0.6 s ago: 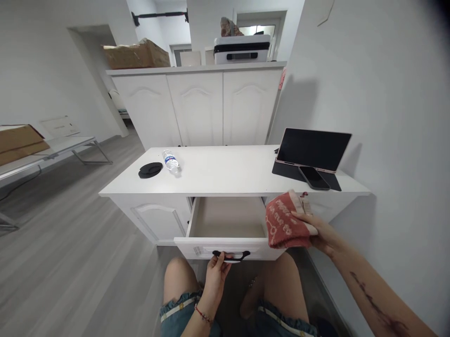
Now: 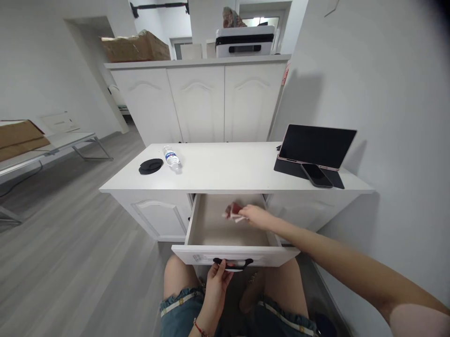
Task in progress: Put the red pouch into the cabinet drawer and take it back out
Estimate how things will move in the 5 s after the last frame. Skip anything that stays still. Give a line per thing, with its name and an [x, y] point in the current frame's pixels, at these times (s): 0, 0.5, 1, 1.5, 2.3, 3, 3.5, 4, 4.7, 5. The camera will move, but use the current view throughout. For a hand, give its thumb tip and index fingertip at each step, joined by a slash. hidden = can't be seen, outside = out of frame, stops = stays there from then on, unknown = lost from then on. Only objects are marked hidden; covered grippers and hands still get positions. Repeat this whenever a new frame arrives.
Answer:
red patterned cloth pouch: [234, 212] [230, 230] [210, 223] [212, 207] [238, 203] [246, 223] [240, 235] [225, 227] [221, 223] [220, 222]
white drawer with black handle: [233, 247] [233, 248] [233, 247] [232, 246] [232, 246] [233, 246] [233, 247] [233, 246] [233, 228] [233, 227]
left hand: [225, 260]/[224, 264] [225, 260]/[225, 266] [225, 259]/[225, 266] [224, 259]/[226, 266] [225, 260]/[223, 269] [225, 260]/[224, 267] [224, 261]/[225, 267] [224, 256]/[226, 262] [218, 223]/[220, 216] unknown
right hand: [246, 220]/[241, 220] [236, 247]/[228, 249] [217, 233]/[209, 238] [214, 218]/[207, 218] [238, 212]/[235, 212] [253, 234]/[249, 236] [249, 252]/[243, 252] [231, 223]/[225, 223] unknown

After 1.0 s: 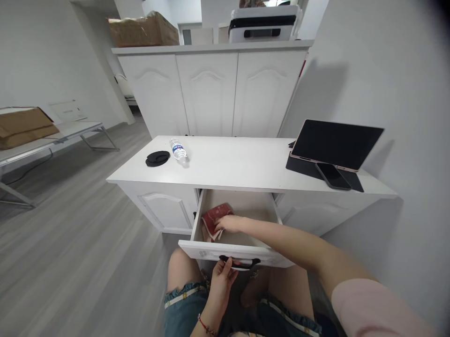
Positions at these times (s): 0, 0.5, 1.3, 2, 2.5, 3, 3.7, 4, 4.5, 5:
red patterned cloth pouch: [216, 219] [218, 203] [245, 200] [252, 221] [246, 233] [234, 225] [229, 221] [227, 219] [254, 221] [274, 229]
white drawer with black handle: [240, 245] [239, 244] [239, 244] [241, 245] [240, 245] [240, 244] [241, 227] [240, 225] stops
left hand: [231, 257]/[231, 264] [231, 257]/[232, 264] [231, 258]/[229, 266] [232, 259]/[231, 265] [231, 259]/[231, 265] [231, 254]/[233, 260] [225, 220]/[227, 213] unknown
right hand: [223, 229]/[215, 234] [219, 214]/[212, 214] [244, 209]/[241, 209] [259, 232]/[255, 234] [256, 251]/[249, 250] [240, 222]/[233, 220] unknown

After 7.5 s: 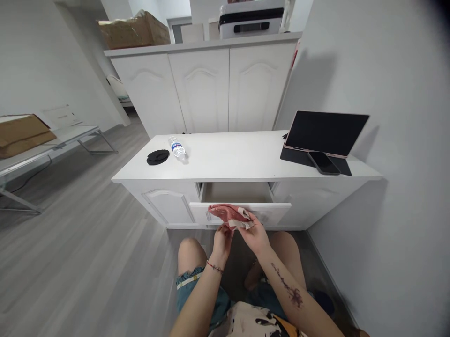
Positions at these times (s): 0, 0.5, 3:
red patterned cloth pouch: [231, 215] [264, 216] [249, 240]
white drawer with black handle: [239, 210] [238, 209] [236, 193]
left hand: [229, 227]/[227, 225] [234, 218]/[230, 221] [225, 216]/[223, 216]
right hand: [247, 213]/[244, 208] [280, 215]/[275, 209] [268, 234]/[262, 231]

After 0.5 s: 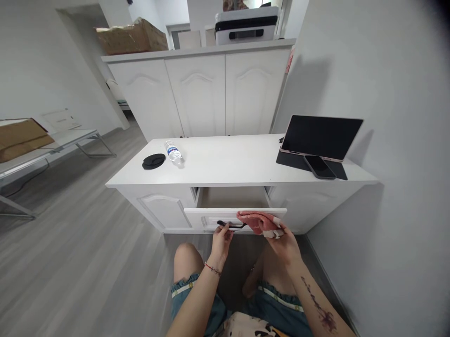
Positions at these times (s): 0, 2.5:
red patterned cloth pouch: [260, 222] [245, 246]
white drawer with black handle: [234, 214] [233, 198]
right hand: [276, 221]/[271, 215] [264, 240]/[258, 237]

